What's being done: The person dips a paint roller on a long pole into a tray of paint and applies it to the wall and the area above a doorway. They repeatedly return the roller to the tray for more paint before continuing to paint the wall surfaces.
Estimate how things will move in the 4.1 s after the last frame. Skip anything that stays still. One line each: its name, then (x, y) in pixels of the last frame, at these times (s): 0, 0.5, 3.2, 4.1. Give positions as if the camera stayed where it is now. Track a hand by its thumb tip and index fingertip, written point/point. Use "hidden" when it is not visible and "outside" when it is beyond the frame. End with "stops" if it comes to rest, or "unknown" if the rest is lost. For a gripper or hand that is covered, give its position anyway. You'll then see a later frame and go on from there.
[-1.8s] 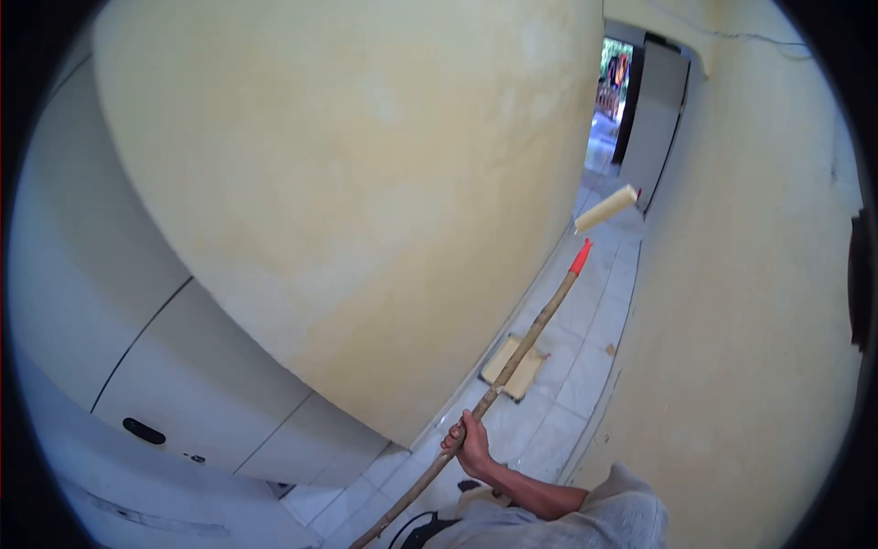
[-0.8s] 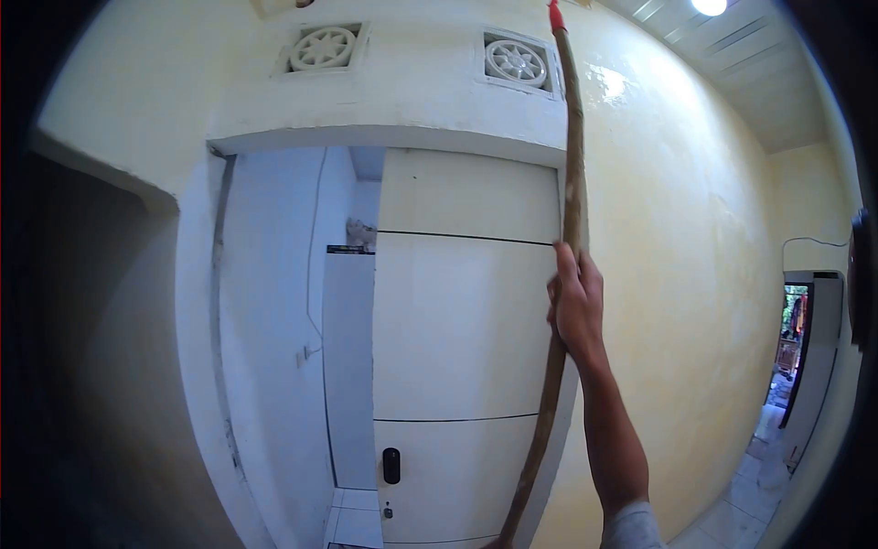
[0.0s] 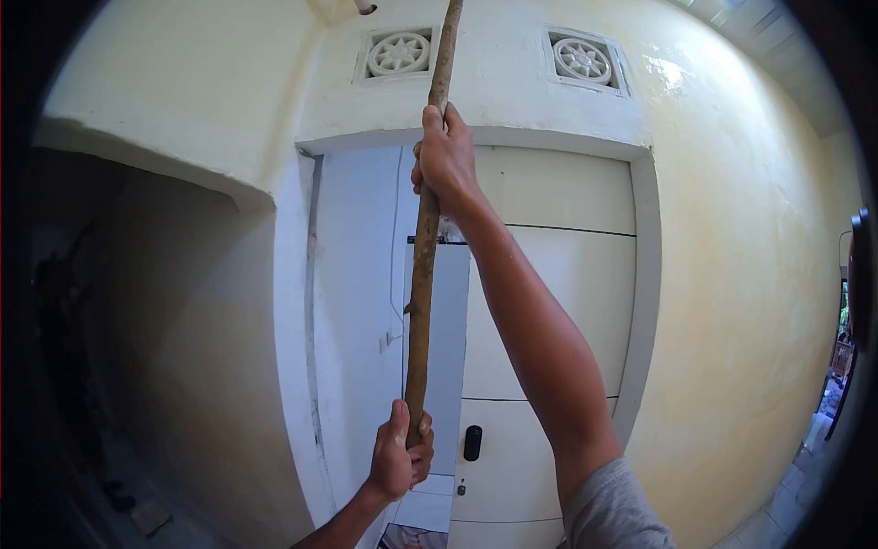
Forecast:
paint roller on wooden pole: (432, 178) (428, 158) (494, 294) (471, 180)
left hand: (392, 398)/(423, 434) (383, 359)/(418, 404) outside (511, 421)/(491, 431)
right hand: (434, 109)/(426, 120) (431, 86)/(425, 101) (495, 377)/(483, 384) (461, 102)/(455, 126)

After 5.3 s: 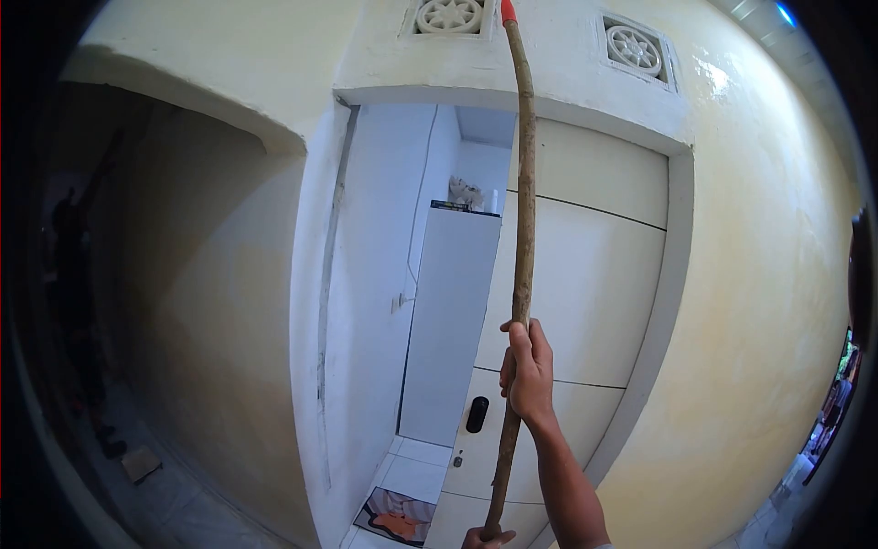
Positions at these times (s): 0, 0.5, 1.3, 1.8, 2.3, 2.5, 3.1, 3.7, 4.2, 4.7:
paint roller on wooden pole: (525, 240) (533, 266) (534, 203) (484, 147) (447, 158) (452, 179) (464, 254) (469, 272) (485, 219) (460, 154)
left hand: (515, 528)/(492, 544) (516, 547)/(513, 547) (538, 502)/(521, 512) (488, 394)/(474, 398) (443, 375)/(420, 396) (453, 438)/(433, 456) (460, 533)/(444, 544) (460, 543)/(457, 547) (492, 493)/(480, 507) (471, 411)/(458, 414)
right hand: (521, 323)/(505, 334) (530, 362)/(514, 370) (534, 225)/(521, 248) (483, 71)/(478, 97) (455, 77)/(456, 102) (450, 157)/(442, 182) (452, 334)/(440, 355) unknown

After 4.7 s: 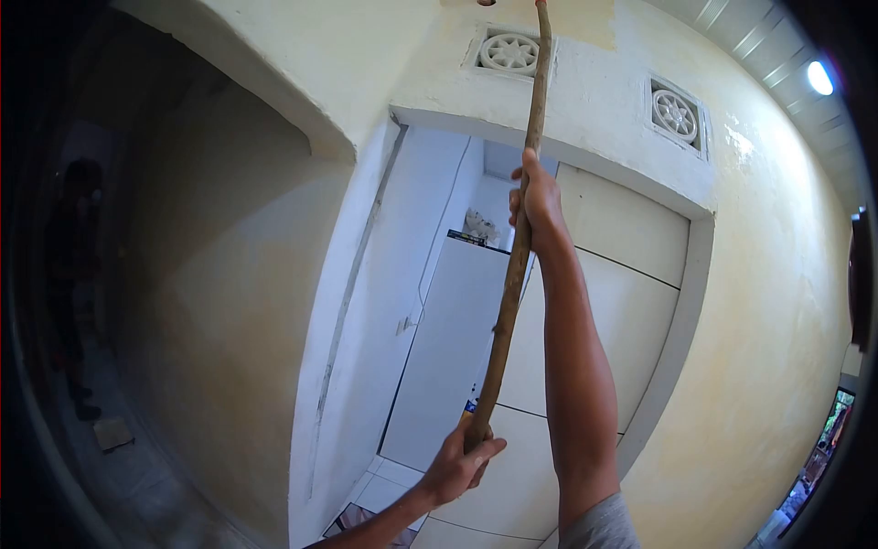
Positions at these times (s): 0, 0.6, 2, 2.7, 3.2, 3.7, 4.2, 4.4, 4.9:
paint roller on wooden pole: (528, 199) (490, 163) (517, 260) (510, 192) (496, 205) (525, 257) (528, 295) (534, 311) (530, 317)
left hand: (502, 440)/(487, 442) (467, 362)/(444, 369) (482, 522)/(467, 535) (498, 400)/(474, 400) (468, 424)/(454, 429) (486, 507)/(487, 495) (482, 548)/(487, 538) outside outside
right hand: (531, 151)/(513, 179) (505, 86)/(490, 113) (503, 292)/(499, 319) (513, 118)/(505, 145) (496, 164)/(499, 187) (511, 283)/(514, 302) (507, 366)/(514, 376) (511, 387)/(518, 395) (508, 395)/(515, 401)

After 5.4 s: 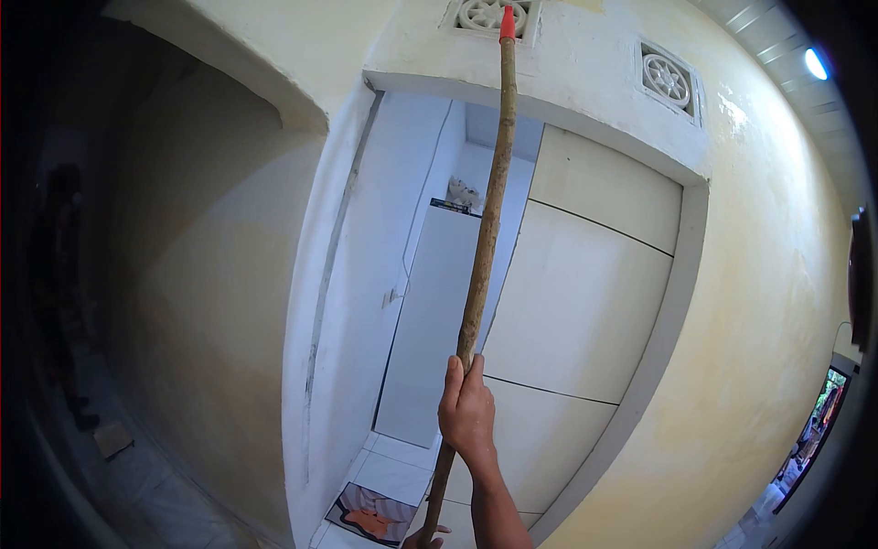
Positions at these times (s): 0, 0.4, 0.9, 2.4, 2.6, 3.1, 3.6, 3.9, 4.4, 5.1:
paint roller on wooden pole: (479, 281) (473, 280) (483, 259) (556, 213) (573, 197) (576, 237) (561, 272) (591, 215) (621, 178) (577, 273)
left hand: (440, 537)/(443, 529) (432, 538)/(436, 528) (442, 523)/(447, 513) (518, 484)/(528, 472) (548, 448)/(554, 433) (538, 505)/(540, 491) (503, 537)/(507, 523) (548, 479)/(558, 461) (616, 382)/(606, 359) (520, 539)/(521, 523)
right hand: (452, 364)/(460, 372) (447, 359)/(453, 373) (462, 326)/(467, 339) (550, 236)/(546, 262) (573, 177)/(559, 207) (580, 279)/(564, 304) (562, 356)/(549, 374) (594, 228)/(578, 260) (612, 99)/(597, 130) (571, 348)/(556, 372)

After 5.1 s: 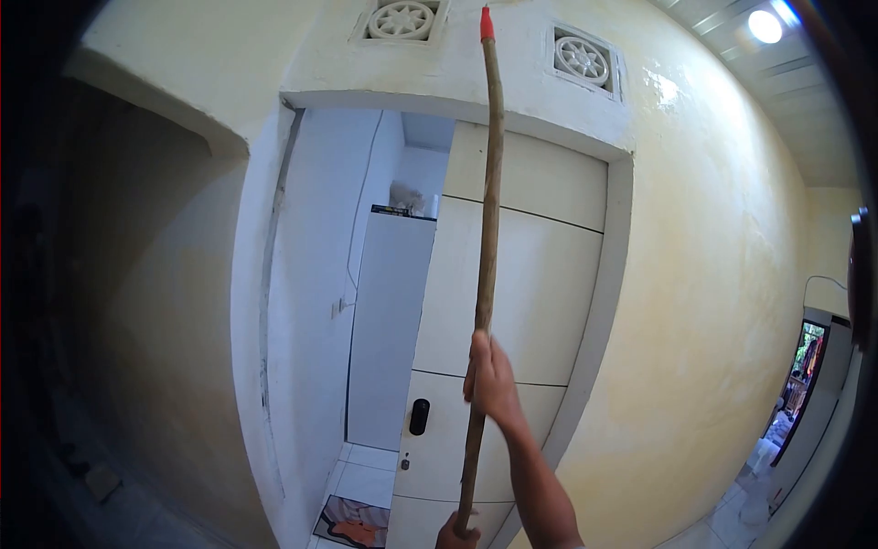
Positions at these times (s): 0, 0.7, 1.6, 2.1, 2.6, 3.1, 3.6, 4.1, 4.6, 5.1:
paint roller on wooden pole: (488, 261) (502, 221) (545, 180) (511, 242) (501, 264) (543, 195) (559, 188) (507, 256) (491, 290) (529, 218)
left hand: (479, 529)/(477, 512) (498, 486)/(493, 466) (569, 391)/(547, 367) (509, 517)/(500, 502) (491, 534)/(482, 523) (555, 428)/(534, 410) (580, 402)/(558, 392) (491, 521)/(483, 511) outside/(462, 546) (522, 475)/(505, 459)
right hand: (480, 335)/(473, 360) (498, 250)/(497, 260) (534, 105)/(525, 131) (507, 295)/(503, 308) (498, 333)/(491, 347) (539, 138)/(525, 168) (548, 119)/(540, 152) (507, 304)/(493, 328) (486, 374)/(474, 391) (533, 213)/(518, 242)

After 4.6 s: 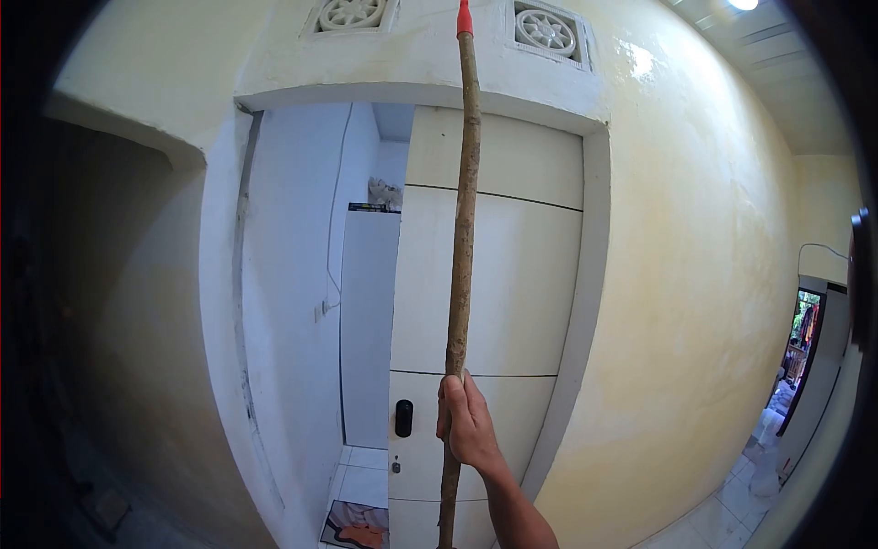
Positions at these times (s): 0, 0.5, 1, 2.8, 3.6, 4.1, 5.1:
paint roller on wooden pole: (461, 281) (490, 199) (546, 153) (545, 212) (638, 152) (627, 180) (565, 289)
left hand: outside (508, 478)/(490, 462) (585, 367)/(556, 353) (584, 313)/(577, 304) (616, 117)/(602, 102) (622, 187)/(604, 168) (593, 438)/(586, 438)
right hand: (454, 375)/(444, 393) (492, 193)/(480, 227) (526, 68)/(518, 103) outside (673, 376)/(667, 306) (655, 415)/(637, 362) outside

